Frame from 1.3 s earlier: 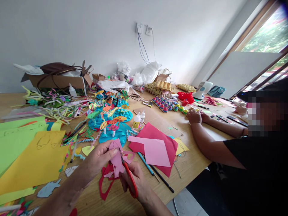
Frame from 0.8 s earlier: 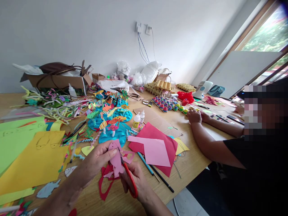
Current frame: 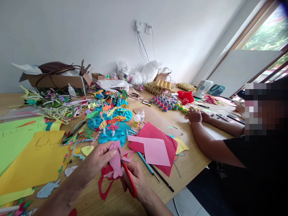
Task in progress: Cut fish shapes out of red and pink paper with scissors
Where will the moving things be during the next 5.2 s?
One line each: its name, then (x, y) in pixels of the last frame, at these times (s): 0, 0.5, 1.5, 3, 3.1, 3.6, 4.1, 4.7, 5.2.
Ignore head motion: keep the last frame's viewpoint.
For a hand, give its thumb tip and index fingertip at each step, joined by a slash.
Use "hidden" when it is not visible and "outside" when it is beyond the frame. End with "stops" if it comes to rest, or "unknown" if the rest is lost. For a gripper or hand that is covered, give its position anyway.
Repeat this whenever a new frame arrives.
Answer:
red-handled scissors: (127, 174) (127, 173) (126, 173) (126, 175) (126, 175) (127, 177) (127, 179) (128, 181) (130, 179)
pink paper fish cutout: (116, 160) (115, 161) (114, 162) (110, 169) (110, 170) (108, 172) (106, 174) stops
left hand: (120, 150)/(118, 155) (120, 150)/(119, 155) (119, 150)/(117, 156) (118, 152)/(114, 160) (118, 153)/(115, 161) (118, 154)/(113, 163) (117, 157)/(111, 166) (118, 163)/(119, 170) (119, 162)/(118, 170)
right hand: (120, 165)/(115, 182) (120, 166)/(119, 181) (120, 166)/(120, 181) (117, 170)/(122, 181) (117, 170)/(121, 179) (119, 173)/(123, 182) (119, 176)/(127, 184) (120, 178)/(129, 185) (122, 175)/(131, 183)

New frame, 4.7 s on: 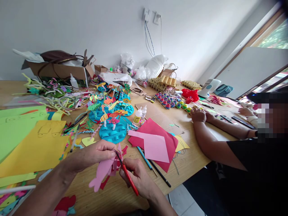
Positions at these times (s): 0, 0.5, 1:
right hand: (119, 170)/(127, 178) (121, 168)/(129, 176) (124, 170)/(135, 175)

